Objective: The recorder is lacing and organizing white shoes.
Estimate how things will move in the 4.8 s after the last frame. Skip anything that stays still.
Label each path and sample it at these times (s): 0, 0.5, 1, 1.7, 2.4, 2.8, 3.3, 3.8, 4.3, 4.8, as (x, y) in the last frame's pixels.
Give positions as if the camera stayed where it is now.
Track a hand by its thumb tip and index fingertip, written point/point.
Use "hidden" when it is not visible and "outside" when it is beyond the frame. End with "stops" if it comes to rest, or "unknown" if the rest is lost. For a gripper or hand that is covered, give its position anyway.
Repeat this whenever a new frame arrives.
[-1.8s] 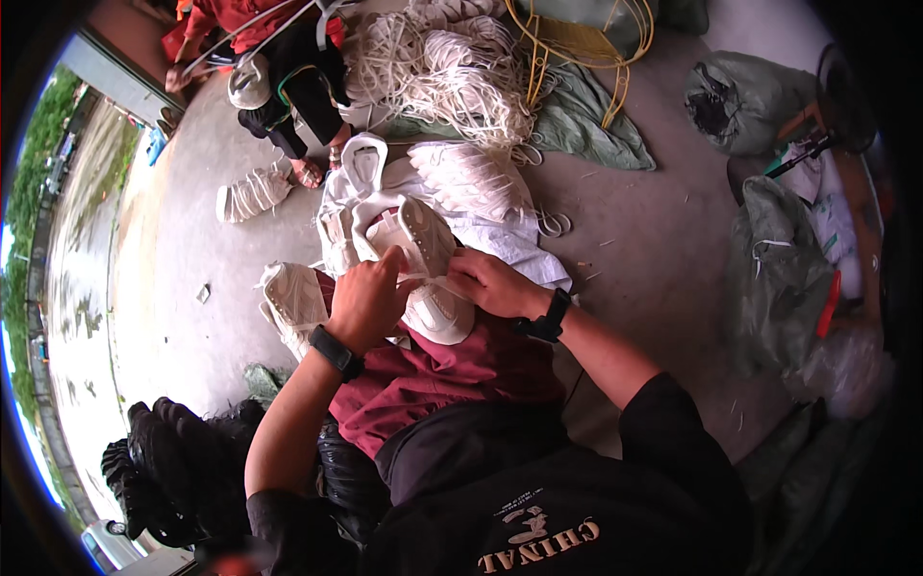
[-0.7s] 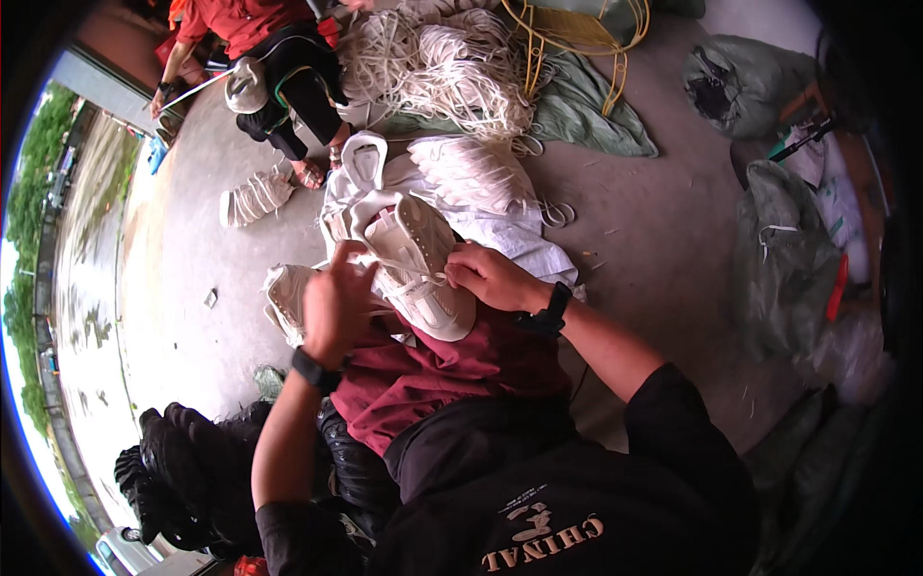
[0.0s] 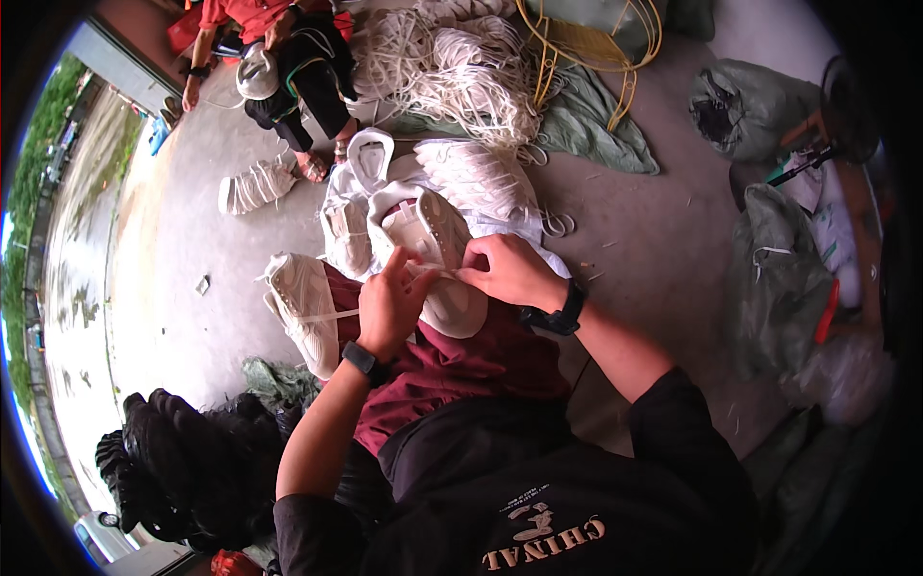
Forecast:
white sneaker: (430, 255) (414, 262) (395, 267) (389, 270) (403, 260) (412, 256) (426, 249) (438, 245) (443, 245) (446, 246)
flat white shoelace: (441, 272) (429, 279) (415, 285) (411, 284) (408, 276) (397, 273) (425, 267) (443, 265) (447, 264) (439, 265)
left hand: (438, 273)/(419, 262) (423, 277)/(405, 268) (408, 285)/(392, 273) (401, 286)/(386, 275) (401, 272)/(387, 260) (369, 256)/(363, 252) (427, 261)/(425, 255) (451, 262)/(444, 262) (455, 258)/(448, 257) (444, 255)/(429, 254)
right hand: (466, 270)/(475, 265) (449, 269)/(452, 279) (436, 287)/(446, 292) (432, 284)/(435, 267) (418, 279)/(444, 217) (431, 272)/(456, 213) (435, 268)/(463, 210) (444, 269)/(471, 209) (448, 268)/(475, 209) unknown

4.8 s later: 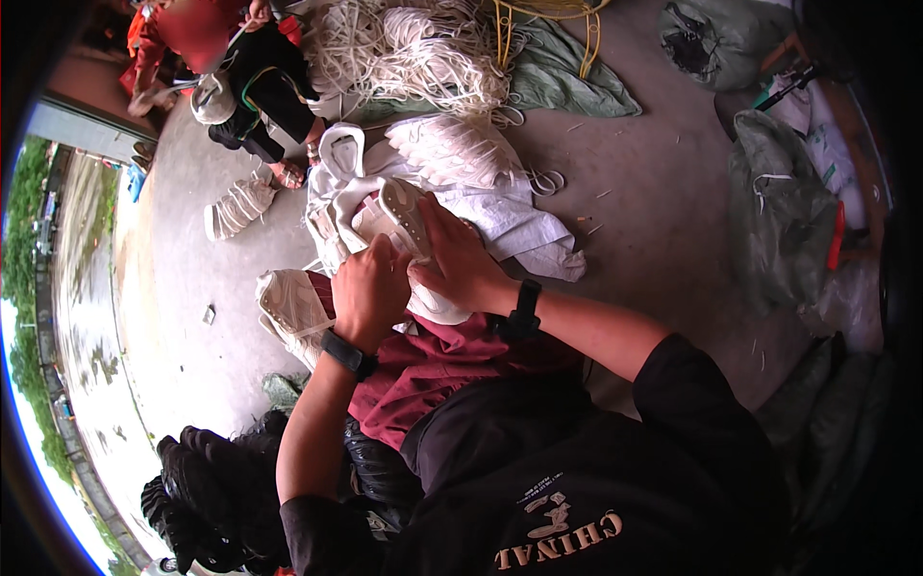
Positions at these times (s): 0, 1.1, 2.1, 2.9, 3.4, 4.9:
white sneaker: (411, 245) (396, 261) (388, 265) (423, 250) (410, 268) (384, 273)
flat white shoelace: (408, 266) (432, 277) (423, 272) (350, 298) (309, 336) (347, 329)
left hand: (410, 254)/(395, 257) (397, 298)/(381, 285) (364, 310)/(352, 301) (199, 370)/(200, 372) (162, 424)/(164, 431) (117, 457)/(121, 455)

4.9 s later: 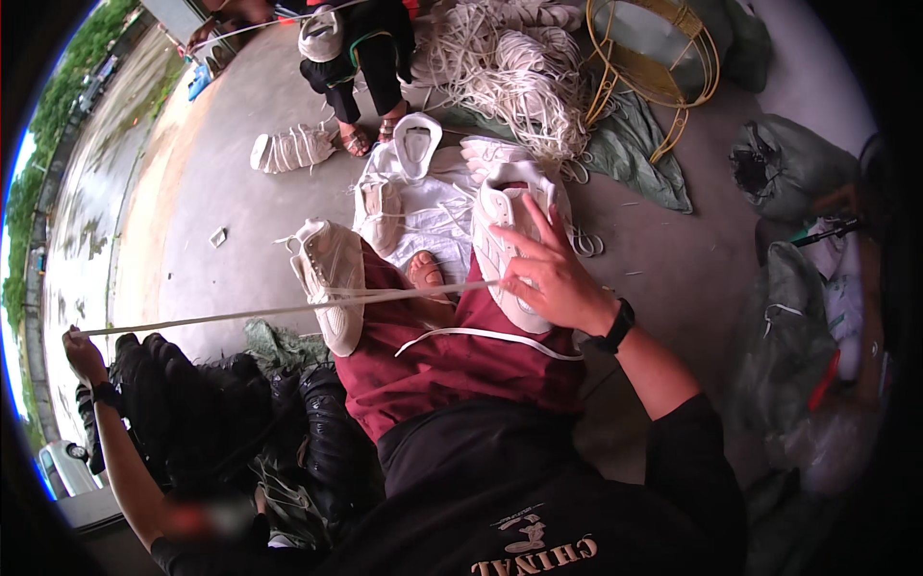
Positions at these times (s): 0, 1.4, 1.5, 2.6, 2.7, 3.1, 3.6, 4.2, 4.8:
white sneaker: (513, 246) (516, 250) (516, 251) (506, 250) (496, 244) (483, 257) (455, 264) (452, 273) (453, 281)
flat white shoelace: (375, 298) (525, 363) (525, 363) (498, 358) (475, 373) (459, 373) (442, 370) (437, 386) (440, 388)
left hand: (77, 322)/(80, 322) (500, 280)/(490, 282) (500, 279)/(489, 281) (491, 273)/(486, 277) (487, 278)/(484, 281) (473, 284)/(470, 290) (442, 285)/(441, 292) (443, 300)/(435, 306) (446, 309)/(438, 307)
right hand: (512, 276)/(517, 274) (557, 515)/(561, 498) (557, 513)/(561, 497) (518, 477)/(512, 460) (498, 358)/(483, 331) (504, 234)/(532, 185) (464, 249)/(503, 198) (462, 257)/(498, 204) unknown

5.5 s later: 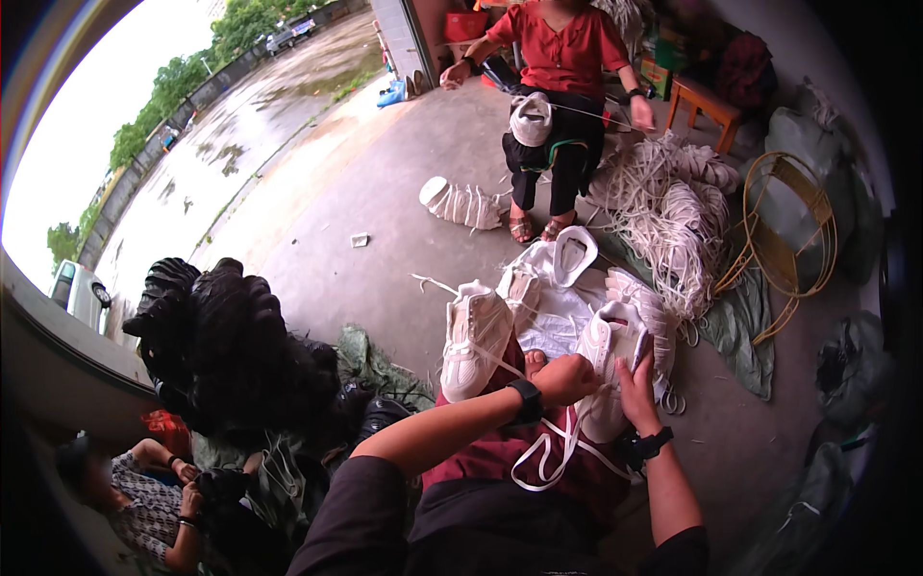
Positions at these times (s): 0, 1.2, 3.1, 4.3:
white sneaker: (610, 369) (628, 371) (627, 366) (620, 367)
flat white shoelace: (564, 441) (581, 442) (593, 426) (586, 427)
left hand: (600, 385)/(594, 384) (615, 388)/(629, 364) (610, 381)/(615, 369) (620, 368)/(607, 360)

